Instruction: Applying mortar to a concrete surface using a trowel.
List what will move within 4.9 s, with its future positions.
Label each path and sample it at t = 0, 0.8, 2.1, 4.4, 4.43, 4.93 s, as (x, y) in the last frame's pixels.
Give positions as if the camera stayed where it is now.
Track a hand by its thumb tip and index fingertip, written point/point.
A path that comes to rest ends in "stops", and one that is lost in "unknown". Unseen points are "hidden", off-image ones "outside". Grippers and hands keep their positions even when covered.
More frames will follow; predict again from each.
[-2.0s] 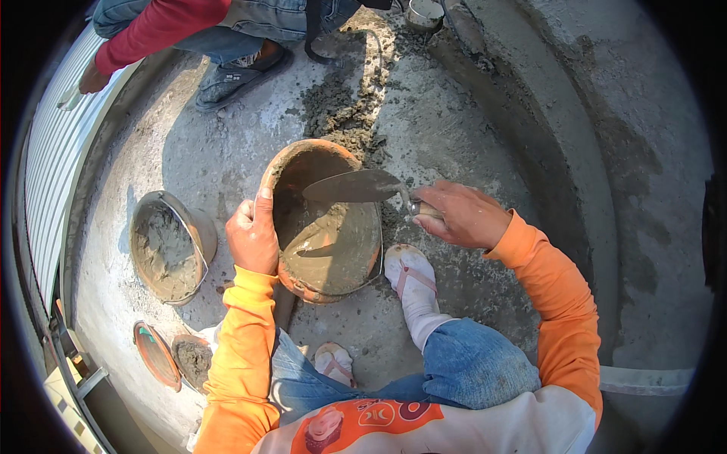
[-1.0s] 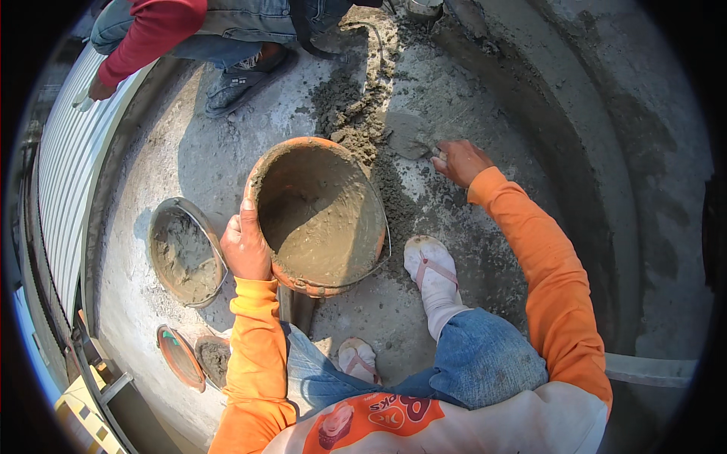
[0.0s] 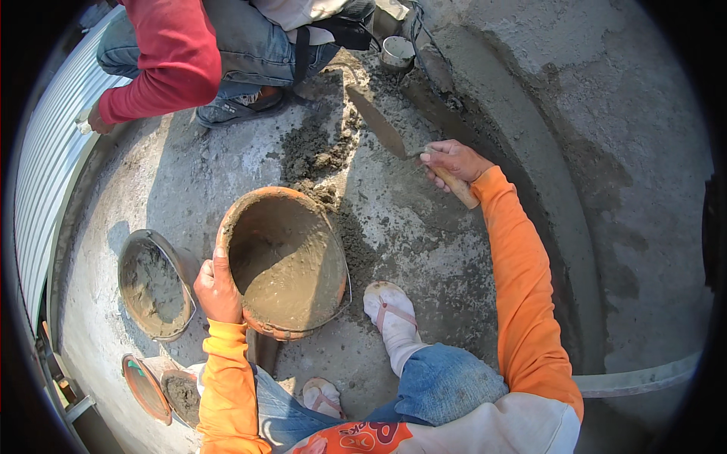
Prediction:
wooden-handled steel trowel: (392, 136) (429, 118) (424, 125) (447, 154) (443, 150) (439, 141)
left hand: (217, 250)/(224, 277) (216, 244)/(223, 276) (212, 247)/(221, 276) (221, 246)/(233, 263) (221, 246)/(233, 265) (220, 246)/(233, 257)
right hand: (428, 168)/(429, 176) (429, 159)/(441, 152) (424, 155)/(437, 148) (444, 187)/(453, 186) (439, 184)/(448, 184) (437, 170)/(447, 170)

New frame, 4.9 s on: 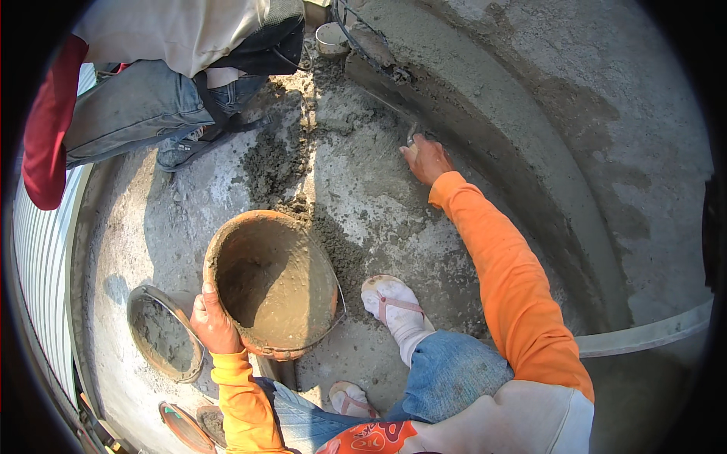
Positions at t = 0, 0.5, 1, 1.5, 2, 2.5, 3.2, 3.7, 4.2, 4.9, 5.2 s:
orange-rimmed mortar bucket: (271, 284) (270, 285) (269, 286) (274, 291) (280, 296) (254, 290) (236, 287) (242, 284) stops
wooden-handled steel trowel: (400, 116) (414, 125) (457, 133) (323, 255) (290, 244) (373, 159) (349, 154) (320, 258) (405, 148) (399, 105) (404, 119)
left hand: (204, 287)/(221, 293) (201, 289)/(220, 292) (201, 285)/(218, 302) (224, 277)/(234, 303) (247, 286)/(252, 313) (188, 299)/(203, 293) (186, 298)/(203, 320) (188, 293)/(203, 315) (191, 291)/(207, 314) (196, 288)/(211, 306) (196, 296)/(211, 318)
right hand: (406, 147)/(417, 143) (420, 158)/(431, 150) (462, 170)/(471, 163) (386, 271)/(384, 253) (318, 267)/(321, 258) (405, 185)/(410, 170) (366, 174)/(373, 161) (376, 251)/(375, 235) (416, 182)/(415, 181) (386, 141)/(401, 134) (389, 162)/(405, 155)

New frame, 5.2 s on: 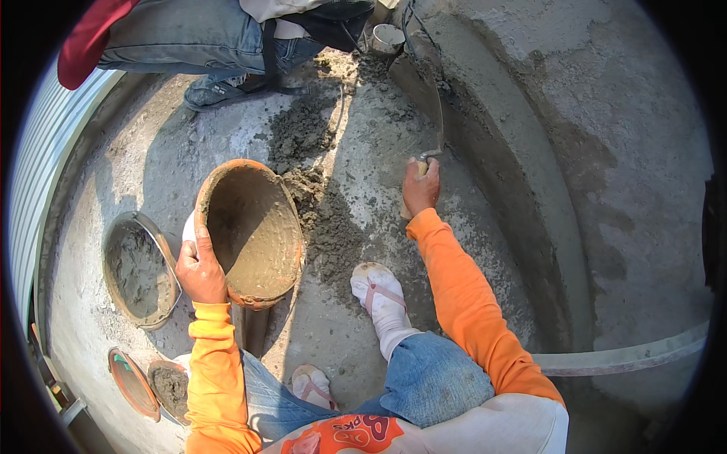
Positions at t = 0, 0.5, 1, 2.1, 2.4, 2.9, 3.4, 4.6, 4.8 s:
wooden-handled steel trowel: (435, 127) (444, 85) (470, 97) (446, 122) (434, 121) (442, 127) (424, 133) (450, 135) (481, 175)
left hand: (198, 228)/(204, 258) (204, 228)/(207, 259) (207, 229)/(214, 246) (212, 229)/(215, 233) (212, 230)/(213, 229) (215, 228)/(219, 245) (217, 229)/(213, 261) (206, 232)/(214, 253) (205, 230)/(211, 256)
right hand: (412, 160)/(426, 159) (449, 118)/(461, 122) (461, 126)/(472, 136) (440, 167)/(452, 160) (431, 167)/(444, 160) (434, 163)/(444, 159) (418, 162)/(429, 155) (444, 161)/(450, 168) (478, 204)/(482, 207)

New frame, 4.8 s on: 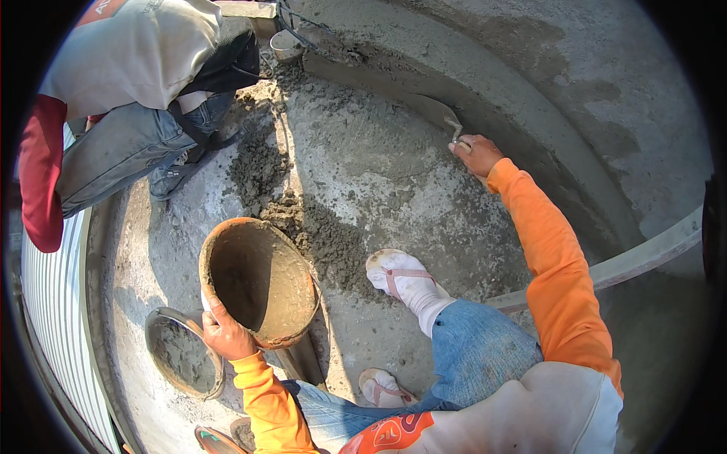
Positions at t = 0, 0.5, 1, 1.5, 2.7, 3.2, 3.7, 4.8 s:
orange-rimmed mortar bucket: (259, 283) (253, 284) (254, 286) (256, 284) (243, 280) (248, 290) (254, 284) (245, 281)
wooden-handled steel trowel: (441, 117) (314, 234) (276, 286) (338, 224) (267, 252) (256, 286) (267, 246) (336, 245)
left hand: (208, 298)/(226, 316) (219, 287)/(229, 304) (224, 288)/(233, 315) (226, 287)/(234, 314) (192, 293)/(212, 314) (216, 293)/(227, 318) (228, 280)/(235, 308) (193, 299)/(210, 309)
right hand: (451, 146)/(460, 147) (372, 242)/(365, 223) (318, 280)/(313, 276) (366, 236)/(367, 221) (325, 269)/(315, 252) (296, 295)/(299, 290) (294, 251)/(294, 247) (405, 229)/(401, 206)

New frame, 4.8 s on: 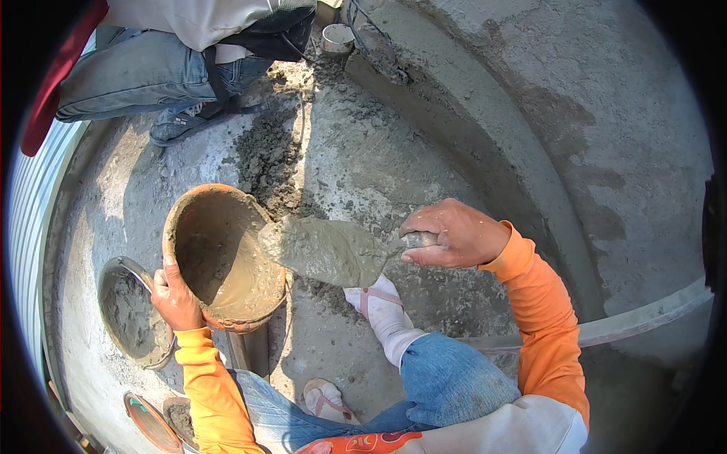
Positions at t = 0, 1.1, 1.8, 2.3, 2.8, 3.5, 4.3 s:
orange-rimmed mortar bucket: (225, 258) (226, 257) (232, 258) (229, 259) (232, 261) (234, 260) (242, 258)
wooden-handled steel trowel: (338, 250) (430, 119) (435, 120) (481, 116) (474, 152) (435, 143) (453, 137)
left hand: (166, 259)/(180, 275) (165, 260)/(178, 287) (173, 258)/(182, 286) (171, 263)/(181, 290) (172, 264)/(181, 288) (178, 262)/(187, 289) (190, 258)/(200, 284)
right hand: (411, 254)/(411, 231) (427, 149)/(432, 155) (441, 149)/(452, 153) (470, 155)/(477, 161) (477, 185)/(479, 200) (443, 174)/(450, 174) (451, 173)/(461, 174)

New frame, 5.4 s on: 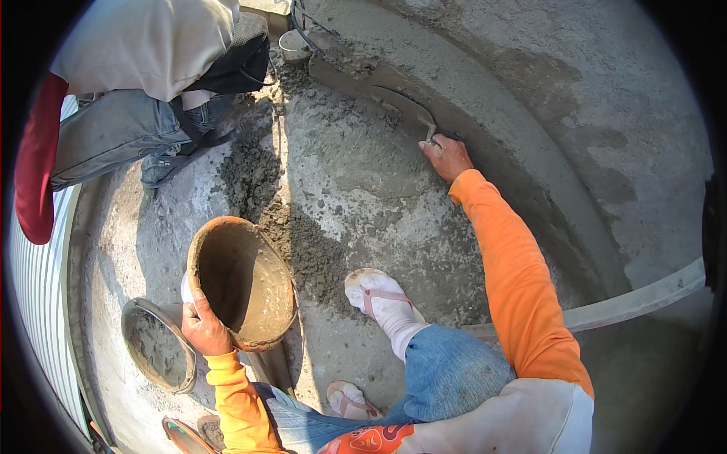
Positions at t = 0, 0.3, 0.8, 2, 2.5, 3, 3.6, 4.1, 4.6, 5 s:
wooden-handled steel trowel: (412, 112) (398, 112) (375, 106) (397, 109) (415, 92) (406, 72) (431, 50) (386, 69) (477, 125) (413, 89)
left hand: (194, 291)/(206, 314) (193, 287)/(206, 311) (193, 287)/(205, 311) (195, 286)/(207, 307) (200, 285)/(209, 313) (202, 288)/(210, 316) (202, 288)/(210, 317) (198, 289)/(208, 293) (197, 290)/(209, 312) (198, 291)/(209, 315)
right hand: (423, 143)/(434, 144) (407, 140)/(419, 137) (380, 133)/(391, 134) (398, 157)/(410, 157) (422, 126)/(431, 138) (412, 114)/(426, 122) (424, 86)/(431, 108) (397, 77)/(385, 101) (477, 153)/(457, 164) (423, 123)/(425, 143)

